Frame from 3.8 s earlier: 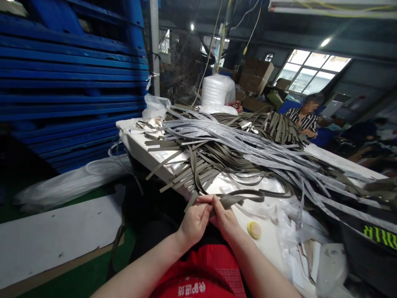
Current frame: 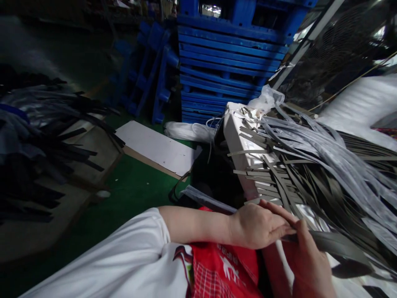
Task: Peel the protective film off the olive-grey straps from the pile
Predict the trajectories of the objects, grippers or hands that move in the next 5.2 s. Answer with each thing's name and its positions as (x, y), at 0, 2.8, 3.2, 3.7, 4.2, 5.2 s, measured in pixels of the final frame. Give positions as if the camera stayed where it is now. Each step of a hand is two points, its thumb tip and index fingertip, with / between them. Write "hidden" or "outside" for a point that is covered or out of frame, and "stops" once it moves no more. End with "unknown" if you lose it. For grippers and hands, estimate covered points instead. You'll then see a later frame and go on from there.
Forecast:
olive-grey strap: (319, 241) (260, 201) (281, 207) (294, 225) (309, 231) (306, 226)
clear plastic film sleeve: (208, 200) (180, 189) (262, 200) (253, 219) (260, 228) (267, 221)
left hand: (292, 233)/(280, 232) (180, 167)/(180, 162) (282, 218)/(280, 216) (306, 221)/(290, 233) (315, 223)/(296, 241) (283, 215)/(268, 226)
right hand: (309, 222)/(278, 209) (294, 190)/(269, 193) (301, 200)/(273, 196) unknown

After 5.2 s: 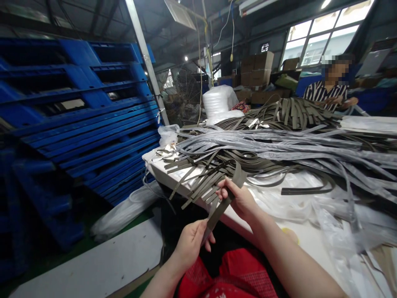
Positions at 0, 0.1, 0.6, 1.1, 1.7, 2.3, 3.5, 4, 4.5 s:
olive-grey strap: (218, 212) (218, 211) (230, 198) (237, 169) (247, 148) (237, 121) (192, 223) (241, 158) (254, 141)
clear plastic film sleeve: (205, 236) (207, 233) (218, 218) (207, 227) (229, 182) (207, 204) (188, 215) (237, 157) (250, 141)
left hand: (207, 220)/(212, 235) (209, 216)/(215, 233) (221, 201)/(225, 222) (229, 172)/(233, 191) (234, 159)/(238, 177) (227, 127)/(237, 147) (127, 126)/(138, 130) unknown
right hand: (228, 176)/(221, 185) (223, 179)/(216, 191) (240, 164)/(232, 165) (237, 143)/(226, 151) (248, 116)/(242, 135) (236, 57)/(225, 93) outside unknown

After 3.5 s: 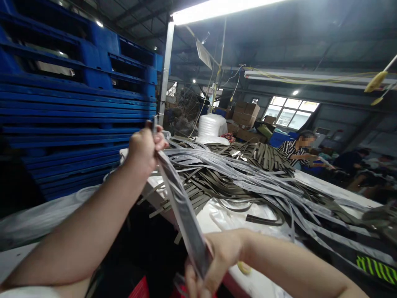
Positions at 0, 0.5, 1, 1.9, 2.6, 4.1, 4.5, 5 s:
olive-grey strap: (185, 215) (223, 179) (234, 169) hidden hidden hidden hidden hidden
clear plastic film sleeve: (182, 209) (220, 176) (231, 167) hidden hidden hidden hidden hidden
translucent white film sleeve: (226, 219) (226, 219) (226, 219) (226, 219) (220, 214) (134, 256) (130, 229) (173, 241)

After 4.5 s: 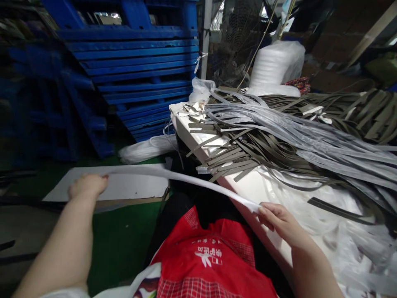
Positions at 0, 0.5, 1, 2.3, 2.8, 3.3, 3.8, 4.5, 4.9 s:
translucent white film sleeve: (180, 177) (218, 199) (238, 206) (236, 204) (227, 187) (240, 205) (241, 218) (235, 206) (232, 204)
left hand: (104, 175)/(97, 178) (208, 195)/(212, 170) (226, 208)/(220, 211) (238, 200)/(239, 208) (230, 190)/(229, 195) (239, 211)/(240, 217) (237, 227)/(237, 236) (235, 213)/(241, 219) (232, 205)/(234, 216)
right hand: (259, 207)/(259, 221) (236, 213)/(230, 213) (252, 208)/(252, 207) (243, 200)/(246, 206) (289, 230)/(290, 229) (284, 229)/(283, 222) (242, 209)/(246, 216) (247, 208)/(239, 209) (240, 206)/(244, 212)

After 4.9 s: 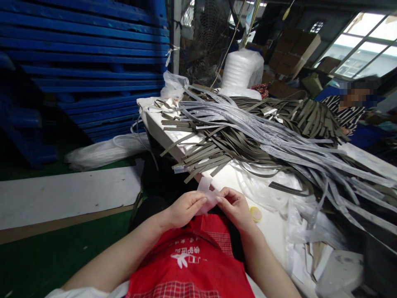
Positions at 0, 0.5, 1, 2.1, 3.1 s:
translucent white film sleeve: (209, 198) (210, 197) (210, 199) (209, 196) (219, 192)
left hand: (209, 199)/(211, 209) (209, 199)/(212, 207) (210, 197)/(207, 208) (195, 193)/(202, 196) (217, 203)/(213, 207)

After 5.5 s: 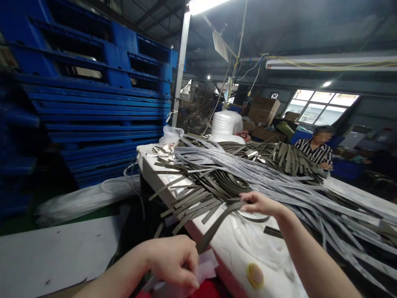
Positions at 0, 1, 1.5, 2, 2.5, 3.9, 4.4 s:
translucent white film sleeve: (206, 267) (197, 275) (196, 264) (183, 257) (190, 260) (193, 258) (189, 263)
olive-grey strap with holes: (223, 216) (207, 238) (213, 230) (232, 221) (225, 226) (214, 230) (228, 234)
left hand: (202, 287)/(191, 285) outside (192, 290)/outside (179, 275)/(180, 287) (185, 282)/(183, 294) (194, 270)/(183, 285) (192, 272)/(183, 288)
right hand: (241, 201)/(246, 202) (214, 212)/(212, 217) (199, 236)/(194, 237) (225, 219)/(221, 221) (210, 234)/(206, 237) (201, 233)/(196, 240) (252, 215)/(229, 223)

